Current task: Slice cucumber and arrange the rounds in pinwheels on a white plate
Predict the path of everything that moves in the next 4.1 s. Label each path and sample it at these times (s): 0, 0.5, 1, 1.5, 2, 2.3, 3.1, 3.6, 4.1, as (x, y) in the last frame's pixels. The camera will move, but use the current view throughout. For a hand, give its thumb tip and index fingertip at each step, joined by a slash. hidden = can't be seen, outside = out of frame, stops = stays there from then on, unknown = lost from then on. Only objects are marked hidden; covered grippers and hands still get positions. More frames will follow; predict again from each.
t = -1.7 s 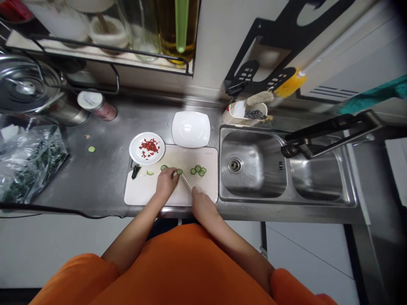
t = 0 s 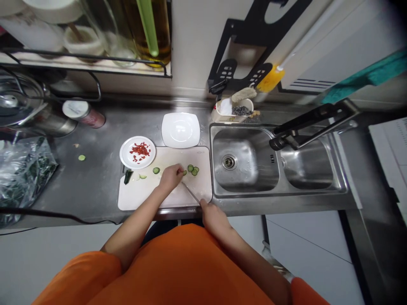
small kitchen knife: (193, 193) (190, 187) (183, 183) (182, 183) (181, 183) (185, 188) (188, 190) stops
round cucumber slice: (184, 172) (172, 172) (173, 172) (173, 171) (172, 171) (173, 172) (157, 171) (156, 170) hidden
round cucumber slice: (190, 168) (190, 168) (190, 168) (190, 168) (190, 168) (190, 168) (190, 168) (190, 168) (175, 166)
left hand: (180, 173)/(182, 173) (168, 172)/(172, 169) (171, 174)/(172, 170) (170, 174)/(172, 170) (171, 174)/(171, 170) (171, 173)/(172, 171) (162, 169)/(163, 165) (188, 170)/(189, 168) (177, 170)/(177, 170)
right hand: (209, 212)/(202, 207) (205, 205)/(199, 200) (195, 198)/(190, 193) (194, 197)/(188, 193) (192, 197)/(187, 192) (199, 205)/(192, 199) (204, 208)/(197, 202) stops

